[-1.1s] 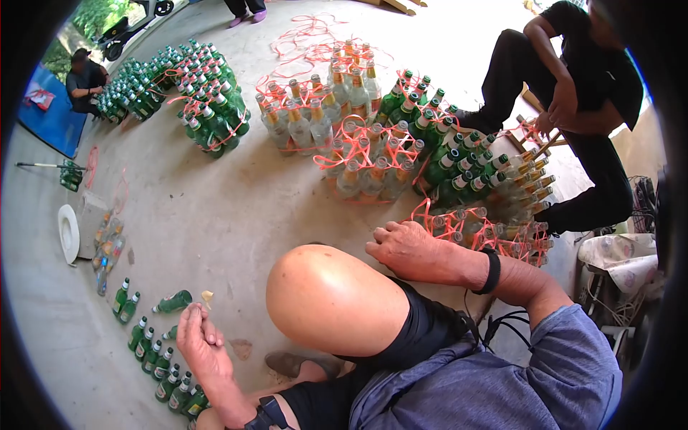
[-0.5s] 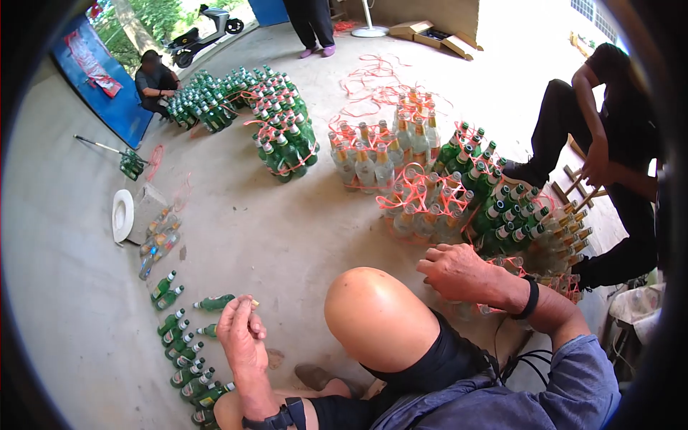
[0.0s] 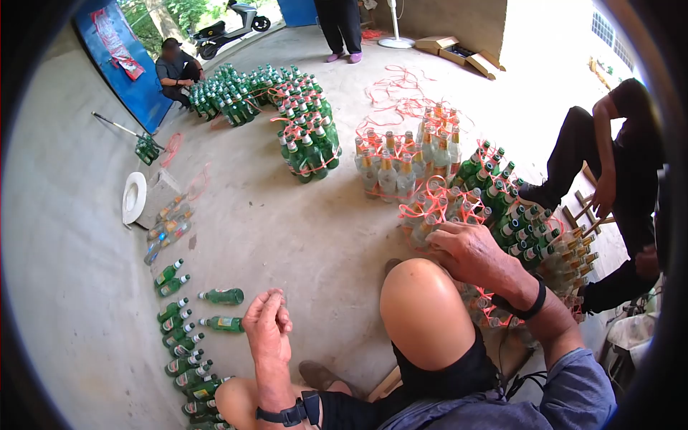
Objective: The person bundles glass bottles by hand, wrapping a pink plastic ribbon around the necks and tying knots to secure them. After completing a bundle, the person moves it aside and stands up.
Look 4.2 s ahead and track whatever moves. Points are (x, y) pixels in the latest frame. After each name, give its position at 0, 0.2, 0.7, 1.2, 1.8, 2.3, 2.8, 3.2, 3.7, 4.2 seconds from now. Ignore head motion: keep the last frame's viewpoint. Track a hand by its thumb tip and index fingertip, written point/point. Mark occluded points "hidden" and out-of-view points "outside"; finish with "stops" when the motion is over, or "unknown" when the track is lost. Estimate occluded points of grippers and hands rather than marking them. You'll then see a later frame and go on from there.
left hand: (275, 295)/(277, 291) (287, 286)/(290, 283) (310, 280)/(311, 277) (311, 279)/(314, 279) (311, 273)/(311, 271) (332, 258)/(328, 257) (333, 307)/(328, 306) (328, 296)/(321, 299) (338, 288)/(331, 286) (310, 276)/(307, 272)
right hand: (437, 258)/(436, 246) (434, 250)/(435, 240) (446, 270)/(449, 263) (432, 276)/(437, 269) (433, 269)/(435, 264) (422, 160)/(420, 158) (375, 252)/(373, 250) (373, 279)/(372, 273) (364, 270)/(363, 268) (363, 270)/(364, 269)

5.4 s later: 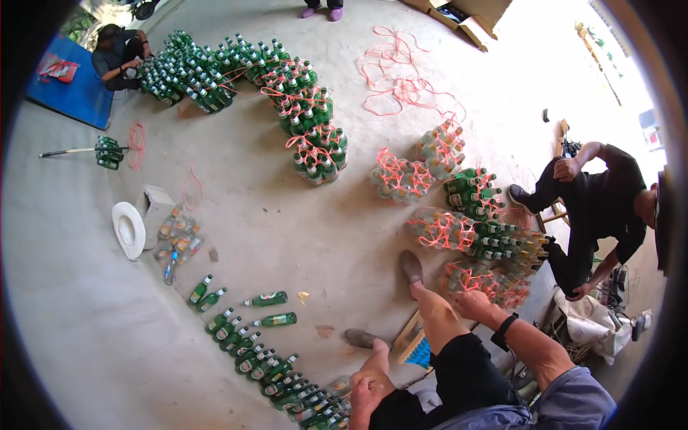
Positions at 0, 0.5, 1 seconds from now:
left hand: (382, 386)/(373, 381) (345, 384)/(335, 381) (309, 382)/(303, 379)
right hand: (454, 307)/(460, 303) (486, 297)/(490, 291) (485, 294)/(488, 292)

